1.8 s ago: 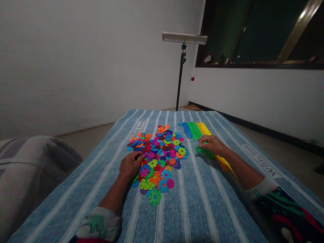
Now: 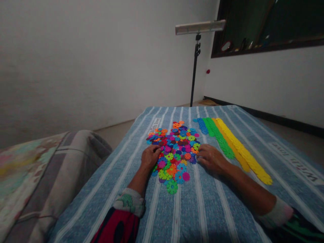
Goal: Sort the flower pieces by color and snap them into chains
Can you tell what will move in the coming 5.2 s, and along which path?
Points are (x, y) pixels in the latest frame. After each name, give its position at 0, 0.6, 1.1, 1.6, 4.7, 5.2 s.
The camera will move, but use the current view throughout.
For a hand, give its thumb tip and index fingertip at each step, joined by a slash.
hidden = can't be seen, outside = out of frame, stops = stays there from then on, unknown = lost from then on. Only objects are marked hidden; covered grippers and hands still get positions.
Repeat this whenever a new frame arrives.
green flower piece: hidden hidden (179, 167) (203, 146) hidden (234, 155)
left hand: (160, 149)/(162, 149) (160, 150)/(163, 150) (160, 150)/(162, 150) (160, 148)/(161, 148) (186, 162)/(181, 156) (181, 156)/(179, 156)
right hand: (197, 158)/(198, 161) (175, 158)/(175, 157) (178, 160)/(177, 158) (204, 144)/(203, 146) (214, 166)/(216, 166) (194, 158)/(194, 160)

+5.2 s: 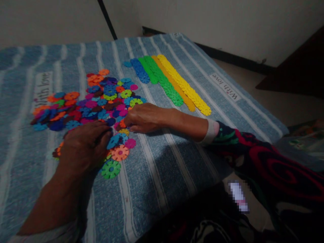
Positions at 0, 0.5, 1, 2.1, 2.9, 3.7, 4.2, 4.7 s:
green flower piece: hidden hidden hidden (98, 162) (90, 159) (157, 105) (174, 106) (174, 106)
left hand: (110, 134)/(111, 132) (94, 138)/(103, 133) (85, 140)/(97, 131) (50, 144)/(56, 137) (56, 135)/(62, 133) (57, 135)/(64, 134) (60, 136)/(66, 134) (64, 135)/(70, 132)
right hand: (130, 128)/(133, 130) (120, 124)/(124, 128) (116, 125)/(120, 126) (110, 158)/(107, 150) (87, 167)/(92, 155) (156, 102)/(158, 104) (174, 104)/(175, 107) (170, 103)/(168, 103)

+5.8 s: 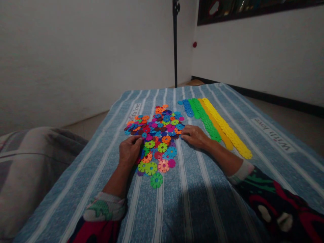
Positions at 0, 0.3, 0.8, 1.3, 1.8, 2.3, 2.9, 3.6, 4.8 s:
right hand: (182, 136)/(181, 139) (182, 136)/(182, 139) (184, 133)/(184, 137) (185, 133)/(186, 138) (185, 133)/(187, 138) (185, 133)/(187, 138) (175, 145)/(174, 149) (155, 190)/(158, 184) (190, 149)/(191, 153)

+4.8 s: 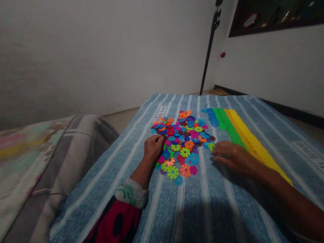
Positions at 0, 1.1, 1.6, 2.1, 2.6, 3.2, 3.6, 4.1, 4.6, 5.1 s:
light blue flower piece: (178, 181) (176, 181) (190, 147) (199, 125) (206, 110) (203, 110) stops
right hand: (215, 157)/(214, 161) (175, 185)/(180, 184) (191, 154)/(193, 158) (197, 148)/(197, 153) (207, 108)/(206, 110) (205, 110)/(204, 111) (207, 109)/(204, 110) (176, 142)/(178, 145) (177, 176)/(176, 172) (174, 178)/(172, 173)

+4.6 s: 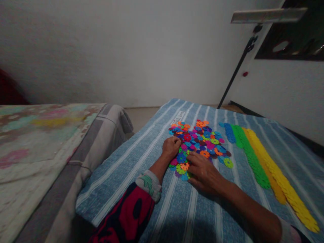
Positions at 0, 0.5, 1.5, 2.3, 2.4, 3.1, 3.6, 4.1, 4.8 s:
left hand: (179, 142)/(182, 144) (179, 142)/(182, 144) (180, 140)/(181, 144) (179, 139)/(180, 142) (180, 139)/(181, 142) (188, 149)/(188, 150) (192, 158)/(191, 146) (185, 147)/(185, 145) (179, 144)/(182, 143)
right hand: (189, 180)/(188, 175) (186, 181)/(185, 175) (183, 176)/(182, 175) (185, 172)/(186, 162) (186, 170)/(188, 161) (192, 163)/(195, 161) (193, 162)/(196, 162) (192, 164)/(194, 162) (198, 160)/(199, 162)

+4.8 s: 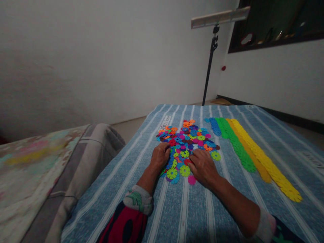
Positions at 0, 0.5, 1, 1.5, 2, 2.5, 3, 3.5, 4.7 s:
green flower piece: hidden hidden hidden (166, 147) (185, 155) (217, 135) (228, 136) hidden hidden
left hand: (168, 150)/(172, 148) (171, 156)/(170, 150) (170, 153)/(168, 152) (166, 147)/(164, 148) (185, 155)/(183, 158) (180, 151)/(180, 151) (177, 149)/(177, 151) (168, 151)/(168, 150) (164, 160)/(166, 153)
right hand: (188, 162)/(190, 163) (189, 162)/(190, 164) (188, 163)/(190, 165) (189, 162)/(190, 165) (189, 156)/(185, 159) (218, 135)/(216, 137) (229, 133)/(228, 137) (211, 146)/(211, 148) (174, 166)/(169, 161)

